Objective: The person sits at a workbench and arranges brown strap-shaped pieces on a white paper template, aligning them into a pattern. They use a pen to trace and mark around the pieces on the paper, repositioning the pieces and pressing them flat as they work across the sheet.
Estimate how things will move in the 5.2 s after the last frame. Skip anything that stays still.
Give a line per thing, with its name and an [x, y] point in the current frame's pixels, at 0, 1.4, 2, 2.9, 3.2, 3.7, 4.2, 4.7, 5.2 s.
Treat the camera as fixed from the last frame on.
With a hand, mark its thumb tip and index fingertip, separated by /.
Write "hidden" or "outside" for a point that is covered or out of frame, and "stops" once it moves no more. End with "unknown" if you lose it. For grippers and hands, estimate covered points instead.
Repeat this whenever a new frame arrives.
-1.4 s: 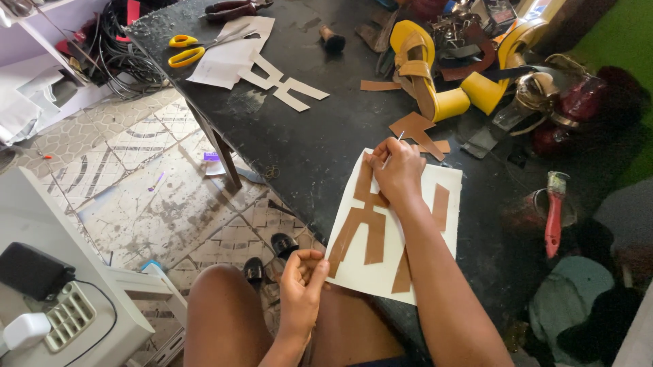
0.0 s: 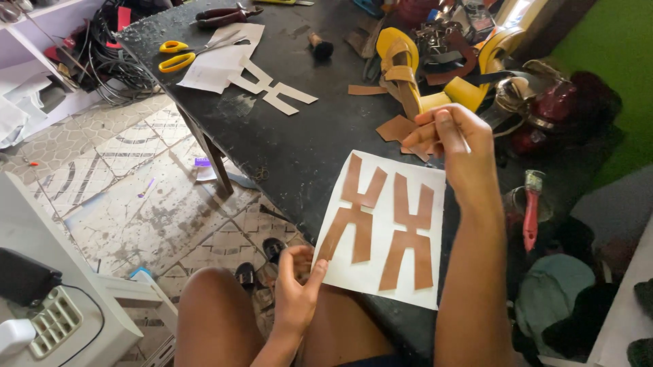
thin white pen with blue tip: [461, 138] [438, 164] [433, 160] [474, 171] [477, 171] [479, 170] [454, 175] [459, 166] [398, 173]
left hand: [325, 263]/[319, 256] [390, 280]/[381, 279] [382, 275]/[373, 279] [385, 291]/[385, 278] [387, 288]/[388, 272] [413, 308]/[425, 288] [414, 310]/[423, 288] [414, 311]/[424, 287] [298, 269]/[289, 259]
right hand: [442, 108]/[421, 119] [410, 176]/[415, 173] [407, 171]/[413, 168] [450, 184]/[447, 176] [459, 167]/[452, 167] [452, 177]/[453, 169] [437, 185]/[435, 182] [439, 179]/[437, 174] [378, 193]/[374, 183]

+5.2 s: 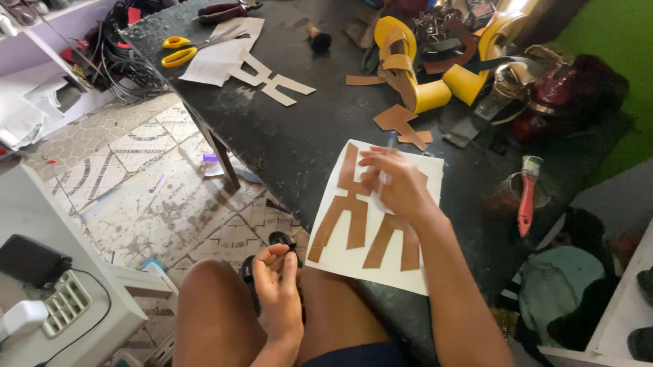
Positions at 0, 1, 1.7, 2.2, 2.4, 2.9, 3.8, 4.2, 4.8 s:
thin white pen with blue tip: [387, 163] hidden [457, 138] [457, 149] [459, 140] [470, 132] [439, 157] [439, 156] [440, 150]
white rectangular sheet: [375, 215] [375, 217] [375, 217] [377, 212] [381, 203] [384, 199] [387, 192] stops
brown H-shaped leather strap piece: [352, 196] [352, 196] [352, 196] [353, 192] [357, 185] [362, 179] stops
brown H-shaped leather strap piece: [400, 215] [400, 215] [400, 215] [403, 210] [406, 202] [409, 197] stops
brown leather scraps: [401, 123] [383, 119] [377, 98] stops
left hand: [290, 256]/[282, 247] [332, 266]/[328, 256] [331, 266]/[328, 254] [332, 264]/[329, 254] [332, 251]/[327, 243] [318, 241]/[331, 250] [367, 198]/[370, 187] [366, 189]/[372, 168] [401, 196]/[376, 146]
right hand: [368, 183]/[363, 173] [398, 132]/[404, 126] [447, 146]/[439, 146] [441, 161]/[439, 161] [440, 150]/[441, 151] [444, 126]/[449, 127] [425, 142]/[417, 146] stops

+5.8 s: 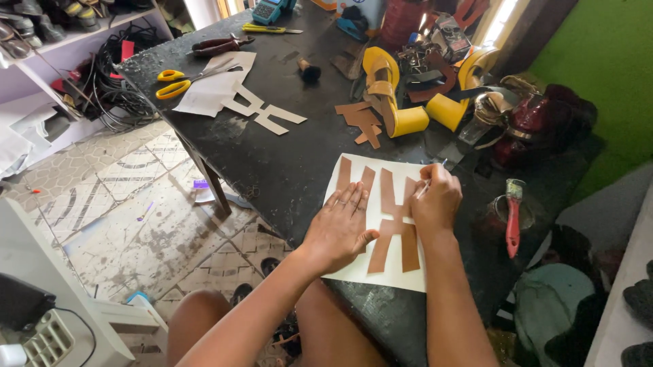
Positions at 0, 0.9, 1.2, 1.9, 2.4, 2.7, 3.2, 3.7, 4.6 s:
thin white pen with blue tip: [433, 178] [427, 155] [425, 147] [434, 161] [440, 160] [440, 158] [468, 159] [469, 169] [405, 162]
left hand: [378, 230]/[363, 189] [383, 224]/[365, 186] [383, 224]/[365, 185] [382, 224]/[365, 185] [327, 197]/[332, 178] [332, 221]/[339, 208] [322, 233]/[325, 218] [323, 239]/[326, 226] [334, 239]/[337, 228]
right hand: [425, 180]/[425, 174] [415, 158]/[413, 156] [415, 142]/[416, 135] [424, 158]/[413, 155] [424, 156]/[416, 154] [420, 155]/[415, 153] [452, 151]/[447, 147] [460, 150]/[451, 149] [392, 163]/[394, 161]

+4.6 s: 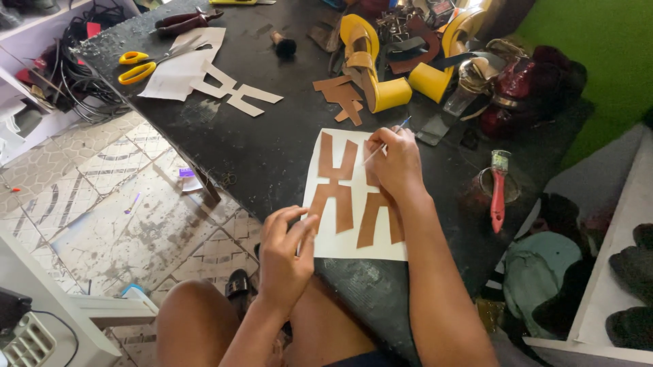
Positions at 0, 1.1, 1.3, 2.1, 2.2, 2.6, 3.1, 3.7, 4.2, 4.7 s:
thin white pen with blue tip: [387, 142] [368, 142] [369, 143] [369, 142] [369, 142] [370, 142] [371, 142] [386, 136] [372, 142] [372, 141]
left hand: [312, 229]/[314, 217] [347, 229]/[344, 225] [347, 229]/[345, 225] [348, 227]/[346, 225] [349, 227]/[347, 224] [349, 228]/[347, 225] [350, 229]/[348, 227] [309, 181]/[306, 177] [325, 158]/[319, 149] [323, 158]/[318, 144]
right hand: [373, 143]/[375, 142] [356, 147]/[361, 145] [355, 146]/[360, 145] [357, 143]/[363, 144] [356, 144]/[363, 145] [357, 144]/[363, 145] [356, 144]/[363, 145] [371, 142]/[369, 137] [359, 147]/[358, 144] [357, 148]/[358, 143]

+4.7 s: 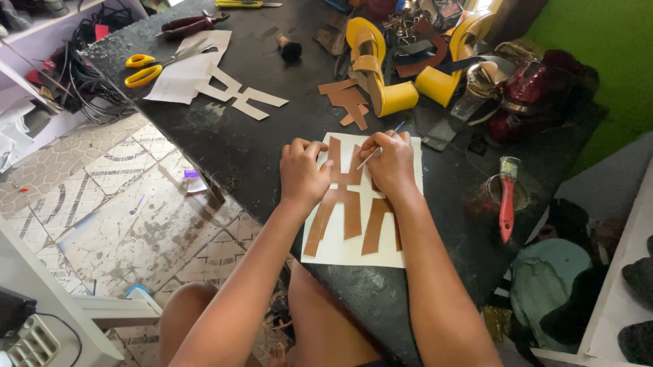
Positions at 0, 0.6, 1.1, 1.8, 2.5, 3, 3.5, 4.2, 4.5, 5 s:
thin white pen with blue tip: [380, 147] [401, 138] [385, 146] [452, 135] [436, 157] [455, 145] [458, 137] [444, 146] [438, 133] [429, 138]
left hand: [330, 163]/[325, 149] [360, 206]/[352, 175] [360, 207]/[351, 173] [383, 198]/[370, 160] [384, 195]/[377, 159] [382, 197]/[376, 160] [341, 165]/[335, 130] [302, 249]/[305, 242] [300, 214]/[306, 201] [377, 196]/[351, 151]
right hand: [364, 153]/[365, 149] [385, 132]/[388, 136] [368, 153]/[372, 150] [453, 117]/[438, 126] [428, 165]/[414, 156] [446, 129]/[437, 133] [461, 126]/[438, 118] [427, 130]/[423, 134] [412, 137]/[410, 139] [406, 137]/[404, 137]

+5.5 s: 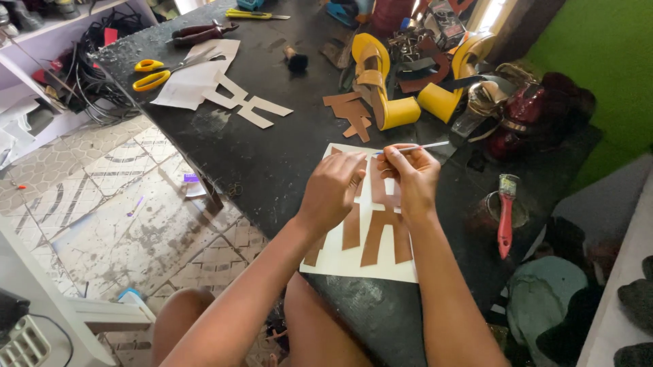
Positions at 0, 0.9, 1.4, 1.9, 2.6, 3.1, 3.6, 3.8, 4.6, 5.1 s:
thin white pen with blue tip: [410, 149] [402, 149] [424, 121] [401, 140] [391, 142] [389, 143] [387, 142] [386, 142] [382, 150] [380, 151]
left hand: [364, 172]/[364, 155] [370, 159]/[365, 152] [359, 177]/[367, 162] [358, 174]/[367, 158] [357, 179]/[367, 158] [357, 179]/[367, 157] [356, 179]/[366, 157] [356, 179]/[367, 158] [363, 175]/[366, 159] [363, 175]/[365, 161]
right hand: [390, 150]/[389, 149] [382, 152]/[380, 152] [400, 124]/[401, 124] [386, 145]/[385, 144] [380, 145]/[381, 147] [378, 145]/[381, 149] [378, 145]/[380, 149] [377, 144]/[380, 149] [372, 155]/[374, 157] [370, 158]/[373, 160]

